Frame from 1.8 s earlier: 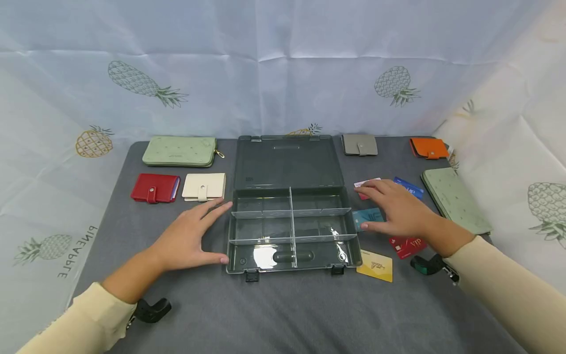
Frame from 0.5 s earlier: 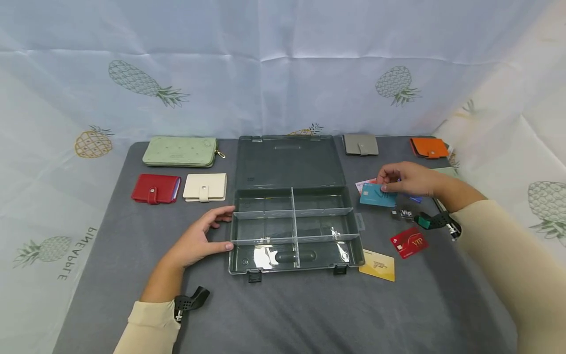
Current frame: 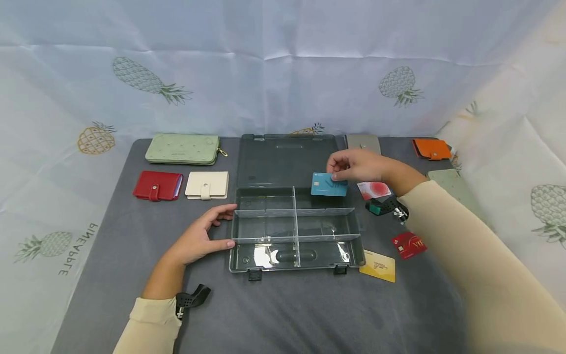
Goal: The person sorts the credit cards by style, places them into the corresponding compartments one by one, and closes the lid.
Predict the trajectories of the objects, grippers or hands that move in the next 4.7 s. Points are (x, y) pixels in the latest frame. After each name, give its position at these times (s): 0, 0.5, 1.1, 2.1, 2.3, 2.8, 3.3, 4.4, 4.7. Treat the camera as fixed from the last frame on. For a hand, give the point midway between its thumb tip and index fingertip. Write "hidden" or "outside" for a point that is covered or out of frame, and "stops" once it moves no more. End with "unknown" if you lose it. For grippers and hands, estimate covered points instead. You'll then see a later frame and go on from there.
light blue VIP card: (329, 185) (278, 190) (264, 206) stops
gold VIP card: (378, 265) (378, 265) (378, 265) (378, 265) (378, 265) (384, 260) (398, 241) (333, 194) (326, 201)
right hand: (332, 176) (279, 184) (264, 201) (373, 236) (378, 257) (384, 262) (403, 234) (338, 187) (330, 195)

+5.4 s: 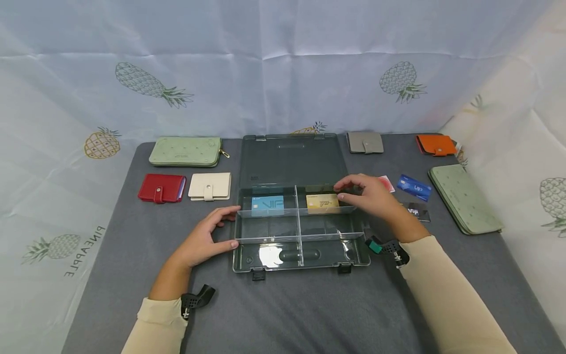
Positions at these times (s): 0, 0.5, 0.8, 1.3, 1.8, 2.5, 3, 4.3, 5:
red VIP card: (416, 242) (416, 242) (416, 242) (416, 243) (417, 245) (377, 224) (331, 218) (272, 229) (275, 229)
right hand: (339, 193) (382, 207) (409, 229) (419, 246) (420, 239) (384, 216) (334, 209) (270, 225) (301, 218)

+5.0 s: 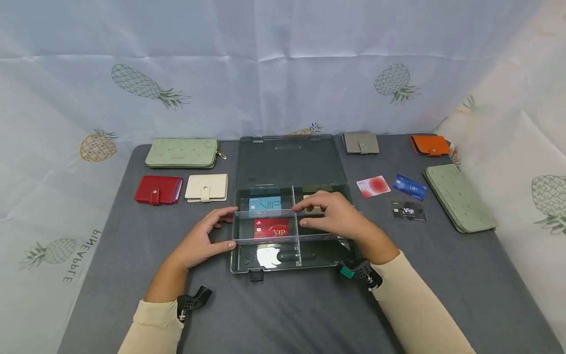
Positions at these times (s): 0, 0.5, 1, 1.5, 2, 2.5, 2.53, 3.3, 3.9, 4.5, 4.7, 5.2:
black VIP card: (409, 210) (409, 210) (409, 210) (408, 210) (408, 214) (390, 210) (388, 209) (332, 217) (326, 227) stops
right hand: (298, 218) (363, 208) (404, 207) (406, 212) (406, 208) (389, 200) (387, 200) (329, 210) (325, 225) (342, 207) (360, 191) (381, 185)

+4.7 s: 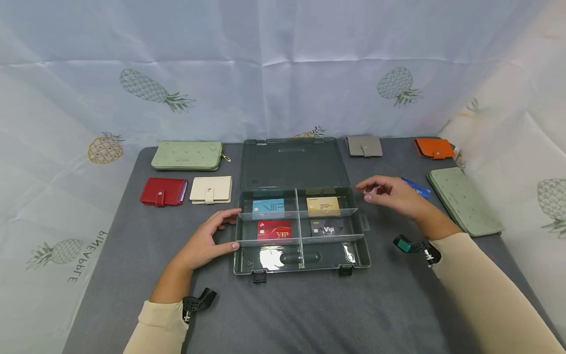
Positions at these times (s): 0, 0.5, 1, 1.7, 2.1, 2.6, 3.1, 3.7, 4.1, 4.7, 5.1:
pink and white card with red circle: (371, 191) (377, 189) (376, 191) (378, 192) (376, 192) (340, 207) (290, 240) (277, 258) stops
right hand: (363, 194) (384, 187) (383, 192) (384, 189) (385, 187) (349, 202) (298, 237) (282, 259) (283, 262) (319, 238) (373, 198)

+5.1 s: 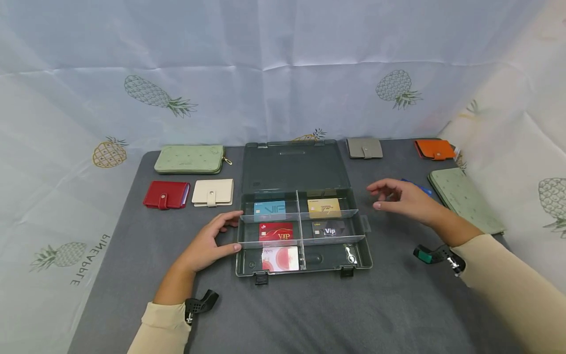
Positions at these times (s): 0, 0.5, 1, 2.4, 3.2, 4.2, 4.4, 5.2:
dark blue VIP card: (423, 189) (423, 189) (413, 189) (380, 219) (341, 258) (347, 257) stops
left hand: (240, 230) (240, 230) (240, 231) (240, 230) (240, 230) (240, 230) (240, 230) (239, 195)
right hand: (373, 199) (407, 188) (411, 188) (376, 208) (334, 252) (341, 232) (340, 230) (350, 186)

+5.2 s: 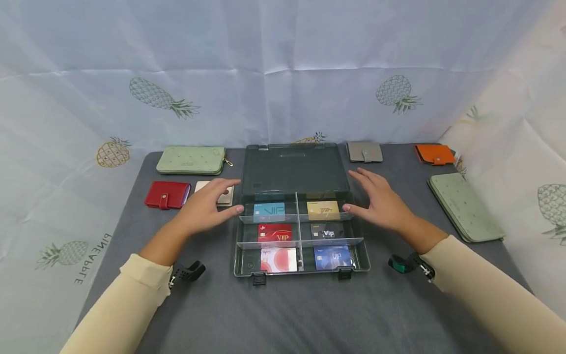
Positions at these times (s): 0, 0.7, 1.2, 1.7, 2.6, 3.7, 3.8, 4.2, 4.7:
gray plastic compartment box with hinged lid: (299, 231) (299, 231) (300, 230) (301, 226) (301, 211) (302, 204) stops
left hand: (239, 196) (255, 183) (249, 168) (233, 174) (242, 228) (257, 246) (257, 245) (258, 239) (322, 248)
right hand: (349, 189) (339, 180) (349, 168) (369, 174) (364, 225) (265, 244) (264, 242) (265, 234) (327, 239)

